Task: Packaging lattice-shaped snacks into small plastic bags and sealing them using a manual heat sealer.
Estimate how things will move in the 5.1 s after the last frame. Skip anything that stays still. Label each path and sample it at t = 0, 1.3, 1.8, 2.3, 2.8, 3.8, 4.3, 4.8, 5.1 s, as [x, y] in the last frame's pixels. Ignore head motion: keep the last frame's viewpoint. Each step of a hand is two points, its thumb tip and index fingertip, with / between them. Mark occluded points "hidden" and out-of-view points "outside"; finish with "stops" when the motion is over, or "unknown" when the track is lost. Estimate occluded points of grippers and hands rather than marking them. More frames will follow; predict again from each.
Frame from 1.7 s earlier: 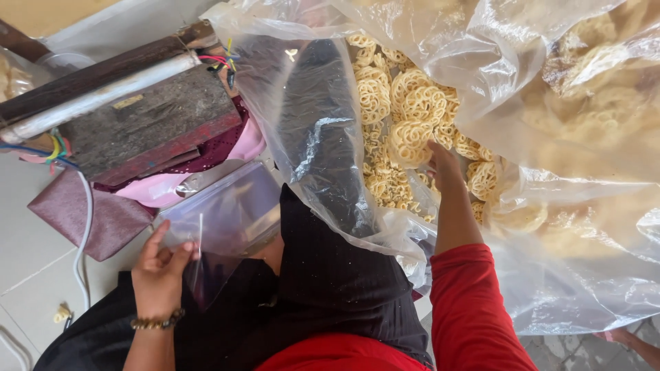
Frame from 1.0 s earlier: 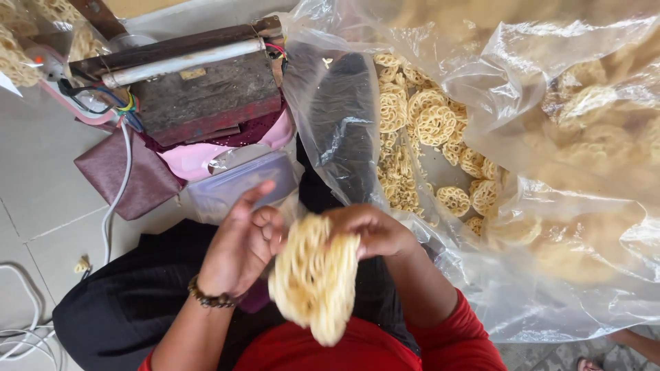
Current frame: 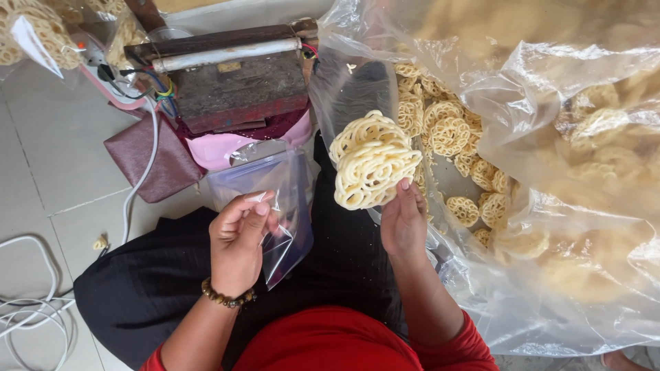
small clear plastic bag: [284, 232] [321, 215] [303, 252] [297, 252] [309, 259] [321, 224] [305, 204] [259, 97] [260, 93]
pair of round lattice snacks: [373, 162] [337, 190] [312, 241] [298, 253] [311, 269] [318, 224] [302, 203] [261, 106] [260, 98]
left hand: [271, 206]/[271, 194] [296, 208]/[302, 181] [301, 209]/[286, 172] [294, 260]/[297, 246] [308, 261]/[310, 226] [275, 228]/[275, 232] [261, 210]/[271, 198] [207, 60]/[210, 66] [202, 55]/[205, 53]
right hand: [404, 182]/[396, 164] [373, 204]/[362, 201] [349, 206]/[323, 195] [325, 220]/[312, 207] [331, 226]/[340, 230] [368, 220]/[379, 227] [352, 213]/[352, 211] [298, 46]/[298, 48] [293, 40]/[293, 40]

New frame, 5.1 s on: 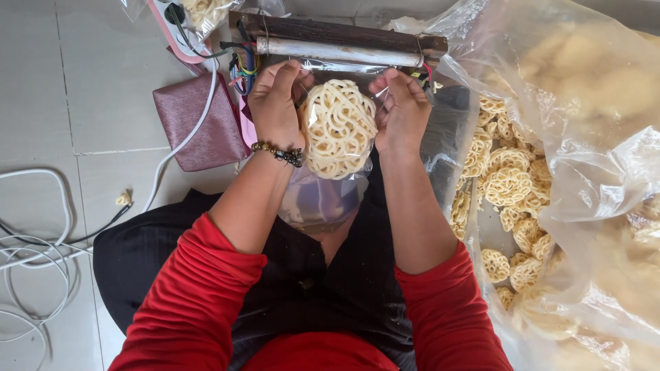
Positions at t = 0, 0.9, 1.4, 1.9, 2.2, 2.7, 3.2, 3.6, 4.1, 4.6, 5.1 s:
small clear plastic bag: [338, 122] [348, 253] [351, 366] outside [275, 301] hidden hidden hidden hidden hidden hidden
pair of round lattice snacks: [337, 128] [347, 258] outside outside [287, 305] hidden hidden hidden hidden hidden hidden
small clear plastic bag: hidden hidden hidden hidden hidden hidden hidden [297, 186] [392, 314] [368, 312] [305, 270]
pair of round lattice snacks: hidden hidden hidden hidden hidden hidden hidden [525, 268] [509, 247] [521, 244] [524, 247]
left hand: [291, 67]/[293, 65] [327, 228]/[336, 225] outside/[262, 366] outside [72, 355]/[59, 297] [279, 258]/[268, 223] [295, 208]/[288, 177] [287, 189]/[273, 162] [388, 290]/[397, 271] [339, 274]/[341, 255] [298, 233]/[307, 223]
right hand: [395, 75]/[393, 74] [381, 228]/[367, 214] [460, 295]/[453, 293] outside [326, 305]/[304, 265] [473, 242]/[478, 229] [514, 264]/[524, 255] [513, 276]/[545, 266] [512, 255]/[532, 256] [542, 246]/[535, 244] [532, 252]/[529, 256]

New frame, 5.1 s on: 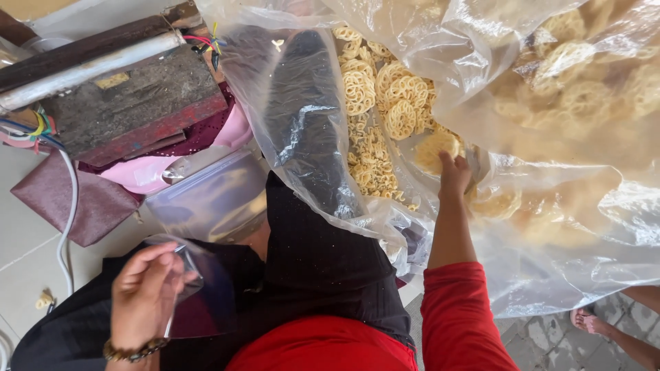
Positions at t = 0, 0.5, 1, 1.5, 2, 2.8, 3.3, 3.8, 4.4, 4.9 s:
small clear plastic bag: [196, 289] [191, 280] [237, 273] [261, 264] [290, 273] [318, 291] [293, 306] [273, 309] [250, 315] [241, 284]
pair of round lattice snacks: [437, 150] [404, 117] [405, 123] [300, 237] [321, 256] [317, 297] [294, 315] [268, 324] [246, 330] [235, 287]
left hand: [169, 260]/[174, 245] [161, 272]/[169, 264] [206, 253]/[208, 249] [265, 263]/[272, 230] [283, 275]/[283, 238] [302, 320]/[309, 276] [290, 305]/[297, 279] [259, 331]/[261, 287] [206, 339]/[232, 300] [188, 300]/[184, 310]
right hand: [444, 152]/[447, 155] [412, 124]/[418, 127] [417, 132]/[412, 133] [318, 255]/[320, 234] [342, 266]/[333, 263] [345, 289]/[338, 285] [308, 298]/[309, 301] [321, 273]/[312, 265] [303, 271]/[294, 266] [309, 259]/[310, 266]

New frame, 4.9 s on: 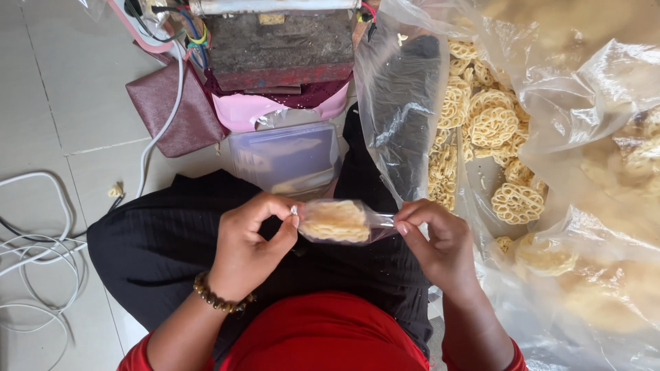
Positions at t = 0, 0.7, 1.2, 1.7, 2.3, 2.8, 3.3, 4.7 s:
small clear plastic bag: [340, 222] [322, 94] [295, 67] [294, 71] [311, 190] [232, 237] hidden hidden
pair of round lattice snacks: [334, 222] [322, 103] [295, 77] [295, 80] [306, 198] [247, 249] hidden hidden
left hand: [295, 216]/[293, 223] [272, 74]/[272, 79] [231, 11]/[236, 10] [231, 13]/[235, 16] [263, 166]/[273, 167] [220, 241]/[209, 214] [123, 259]/[95, 248] [294, 184]/[287, 154]
right hand: [402, 224]/[401, 230] [378, 58]/[373, 53] [344, 8]/[343, 7] [347, 15]/[345, 12] [371, 150]/[356, 149] [270, 277]/[261, 220] [301, 236]/[271, 154] [498, 219]/[522, 203]

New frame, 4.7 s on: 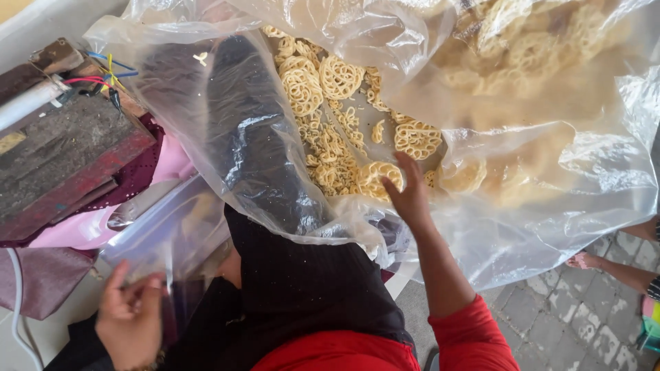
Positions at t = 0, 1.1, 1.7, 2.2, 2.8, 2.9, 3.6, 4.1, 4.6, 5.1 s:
small clear plastic bag: [170, 278] [130, 322] outside [193, 352] outside outside outside outside outside outside
pair of round lattice snacks: hidden [308, 74] [335, 111] [205, 279] [158, 327] [158, 326] outside outside outside outside
left hand: [159, 288]/[131, 263] [81, 366]/[57, 336] outside/[61, 362] [154, 361]/[150, 338] outside outside/[115, 363] outside/[131, 350] outside/[209, 346] outside/[172, 367] outside
right hand: [381, 184]/[391, 159] [307, 85]/[308, 61] [342, 129]/[346, 113] [232, 308]/[237, 289] [190, 350]/[185, 338] [185, 349]/[171, 344] outside outside [237, 336]/[227, 324] [231, 344]/[213, 342]

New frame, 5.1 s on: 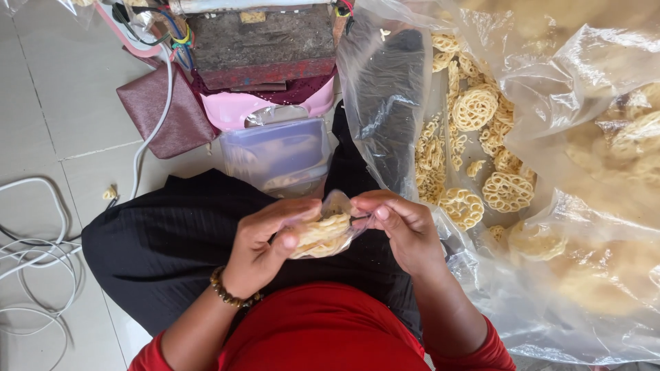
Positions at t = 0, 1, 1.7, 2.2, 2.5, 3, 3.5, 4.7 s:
small clear plastic bag: [325, 229] [306, 190] [283, 63] [281, 65] [289, 133] [298, 192] [255, 211] hidden
pair of round lattice snacks: [320, 235] [305, 191] [284, 78] [282, 78] [287, 115] [298, 194] [274, 222] hidden
left hand: [300, 235]/[314, 208] [267, 182]/[269, 165] [221, 12]/[223, 13] [219, 14]/[220, 13] [274, 106]/[280, 110] [286, 184]/[286, 178] [208, 210]/[200, 170] [283, 158]/[269, 136]
right hand: [380, 207]/[360, 202] [349, 191]/[346, 185] [325, 2]/[323, 6] [328, 9]/[326, 9] [288, 97]/[285, 83] [308, 171]/[306, 163] [295, 256]/[290, 205] [476, 206]/[498, 190]

